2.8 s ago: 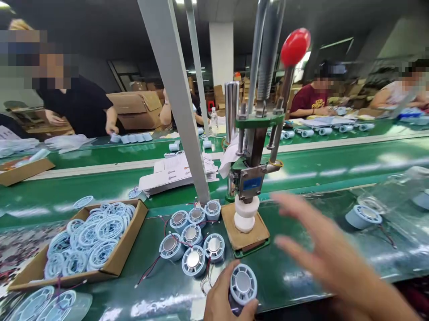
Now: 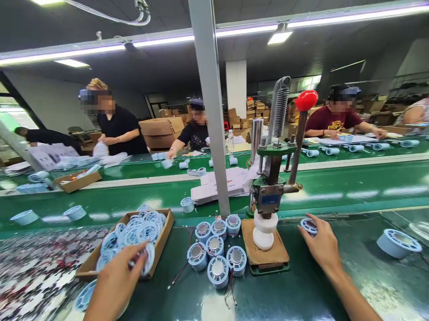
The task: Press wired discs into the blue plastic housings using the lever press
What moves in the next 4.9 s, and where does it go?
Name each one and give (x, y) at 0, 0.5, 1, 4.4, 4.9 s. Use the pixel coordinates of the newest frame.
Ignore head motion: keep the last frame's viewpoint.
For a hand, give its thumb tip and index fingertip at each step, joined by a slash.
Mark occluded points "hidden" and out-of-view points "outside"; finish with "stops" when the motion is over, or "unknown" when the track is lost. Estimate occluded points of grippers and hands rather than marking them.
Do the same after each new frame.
blue housing with wired disc: (309, 226) (337, 230) (313, 231) (338, 239) (338, 239)
blue housing with wired disc: hidden hidden hidden (175, 245) (169, 284)
blue plastic ring cover: (142, 259) (172, 280) (201, 301) (203, 308) (203, 308)

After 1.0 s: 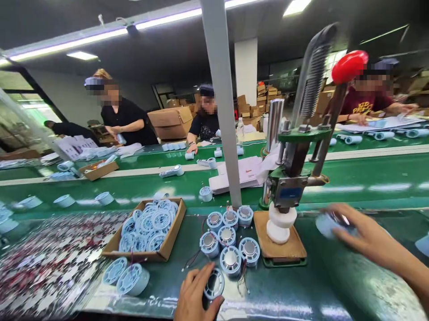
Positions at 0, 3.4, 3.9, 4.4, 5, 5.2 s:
blue housing with wired disc: (331, 224) (370, 237) stops
blue housing with wired disc: (206, 193) hidden hidden (276, 303) (280, 294) (283, 292)
blue housing with wired disc: hidden (188, 231) (184, 265) (161, 281) (159, 271) (159, 271)
left hand: (214, 296)/(212, 266) (191, 235)/(190, 224) (181, 274)/(188, 250) (156, 293)/(173, 274) outside/(201, 280) (220, 293)/(215, 268)

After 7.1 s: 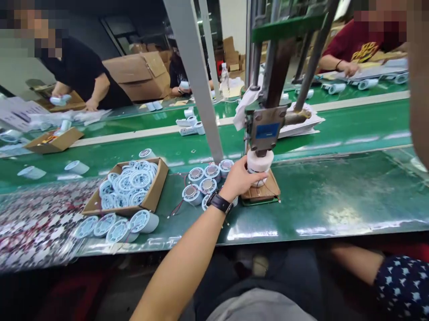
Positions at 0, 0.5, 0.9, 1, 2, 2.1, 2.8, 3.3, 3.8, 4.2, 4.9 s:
blue housing with wired disc: (259, 177) (260, 177) (348, 170) (348, 170) (348, 170) (348, 170) (348, 170) (348, 170) (348, 170) (348, 170) hidden
blue housing with wired disc: (147, 154) (147, 154) (147, 154) (147, 154) (149, 153) (152, 145) (204, 184) (250, 219) (263, 217) (273, 219) (249, 221)
blue plastic ring cover: hidden hidden hidden hidden hidden hidden hidden (122, 178) (185, 200) (242, 221) (249, 218)
left hand: (268, 175)/(262, 161) (265, 182)/(255, 157) (225, 175)/(216, 154) (191, 173)/(186, 159) (162, 144)/(157, 143) (162, 139)/(156, 139) (201, 197)/(203, 196) (126, 177)/(126, 180) unknown

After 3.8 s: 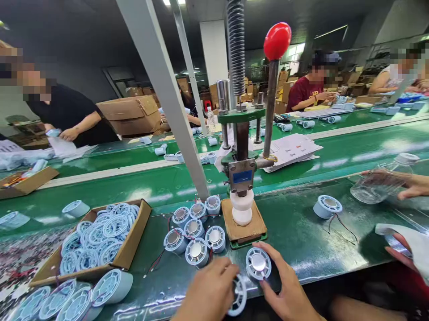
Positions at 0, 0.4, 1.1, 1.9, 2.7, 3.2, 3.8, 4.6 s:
press lever with red knob: (277, 41) (277, 41) (277, 41) (277, 41) (316, 56) (296, 54) (276, 52) (276, 52)
blue housing with wired disc: (258, 264) (269, 265) (243, 271) (242, 269) (240, 216) (240, 216) (251, 209) (322, 203)
blue housing with wired disc: (215, 239) (215, 239) (215, 239) (215, 239) (215, 239) (215, 239) (215, 239) (218, 249)
blue plastic ring cover: (172, 251) (236, 272) (243, 268) (242, 266) hidden hidden hidden hidden
blue plastic ring cover: hidden hidden hidden hidden hidden hidden (98, 256) (215, 292)
right hand: (268, 279)/(259, 247) (277, 280)/(272, 248) (252, 284)/(252, 248) (266, 270)/(248, 238) (322, 1)/(282, 40) unknown

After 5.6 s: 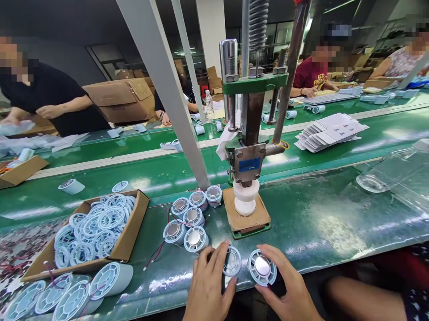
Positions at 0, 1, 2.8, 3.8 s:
press lever with red knob: (302, 3) hidden outside outside
blue housing with wired disc: (262, 267) (239, 263) (244, 204) (307, 198)
blue housing with wired disc: (196, 239) (196, 239) (210, 253) (223, 263)
blue plastic ring cover: (231, 262) (239, 261) hidden hidden
left hand: (228, 273)/(226, 240) (237, 278)/(226, 241) (215, 268)/(218, 259) (228, 280)/(218, 247)
right hand: (263, 277)/(259, 253) (242, 272)/(247, 242) unknown

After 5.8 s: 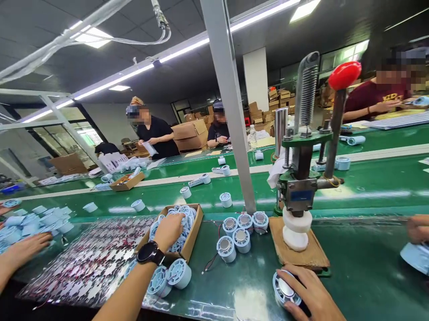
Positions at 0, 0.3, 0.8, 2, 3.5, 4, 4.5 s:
press lever with red knob: (345, 76) (345, 76) (345, 76) (345, 76) (328, 84) (336, 82) (345, 80)
blue housing with wired disc: (286, 287) (304, 287) (308, 287) (288, 281) (295, 236) (295, 236) (296, 240)
blue housing with wired disc: (226, 200) (226, 200) (226, 200) (226, 200) (255, 193) (200, 245) (195, 273)
blue plastic ring cover: hidden (178, 213) (264, 282) (288, 281) hidden hidden hidden
left hand: (181, 225)/(186, 218) (183, 216)/(184, 209) (255, 282)/(254, 264) (289, 299)/(281, 263) (260, 186)/(257, 188) (200, 251)/(209, 228) (197, 271)/(204, 251)
right hand: (287, 300)/(279, 275) (304, 302)/(293, 275) (310, 309)/(298, 273) (300, 303)/(287, 260) (329, 60)/(314, 75) unknown

